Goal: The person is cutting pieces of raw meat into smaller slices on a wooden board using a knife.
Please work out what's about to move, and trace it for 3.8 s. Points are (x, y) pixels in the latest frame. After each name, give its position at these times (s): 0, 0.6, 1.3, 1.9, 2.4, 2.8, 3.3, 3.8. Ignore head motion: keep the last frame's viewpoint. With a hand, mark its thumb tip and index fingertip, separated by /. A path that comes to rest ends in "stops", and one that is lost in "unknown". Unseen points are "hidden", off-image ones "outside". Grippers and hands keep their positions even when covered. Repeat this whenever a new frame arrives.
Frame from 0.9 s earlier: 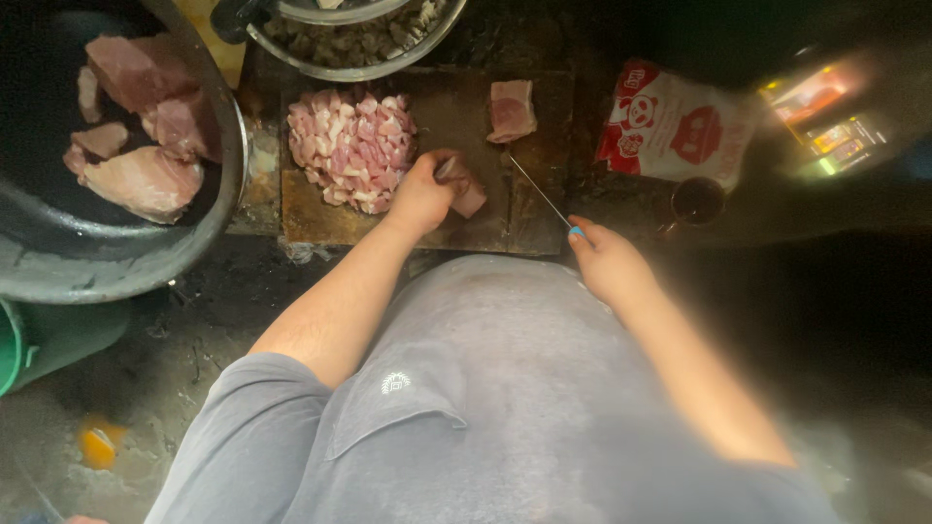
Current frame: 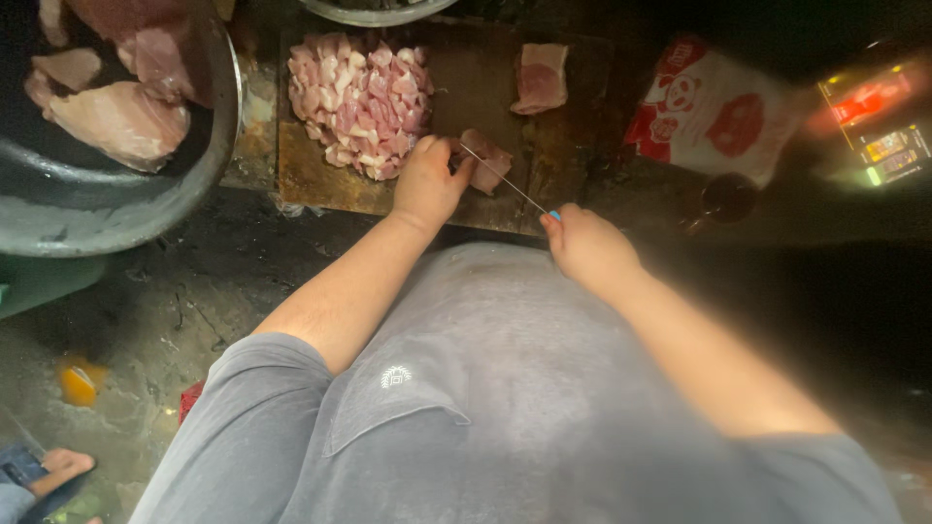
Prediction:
knife with blue handle: (515, 188) (477, 150) (471, 141) (518, 179) (501, 175) (502, 185) (507, 193) (503, 185)
small chunk of raw pork: (485, 162) (477, 154) (476, 148) (475, 166) (473, 174) (470, 170) (472, 174) (459, 174)
left hand: (469, 162)/(460, 153) (483, 177)/(453, 140) (480, 179)/(457, 140) (479, 178)/(461, 146) (467, 181)/(452, 159) (470, 180)/(452, 161) (470, 183)/(449, 155) (461, 175)/(446, 158)
right hand: (546, 219)/(565, 231) (507, 182)/(526, 194) (501, 178)/(518, 189) (547, 208)/(565, 220) (529, 208)/(550, 216) (532, 221)/(555, 226) (533, 224)/(554, 229) (528, 215)/(548, 219)

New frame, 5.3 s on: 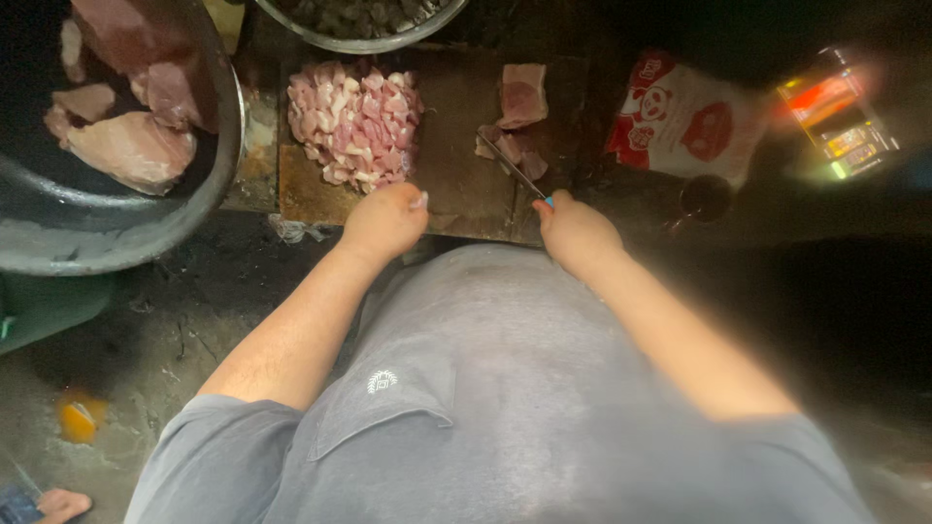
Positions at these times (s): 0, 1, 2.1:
small chunk of raw pork: (418, 201) (476, 191) (468, 177)
left hand: (421, 201)/(417, 202) (467, 194)/(464, 188) (462, 173)/(461, 155)
right hand: (541, 203)/(559, 214) (540, 211)/(547, 193) (552, 219)/(556, 203)

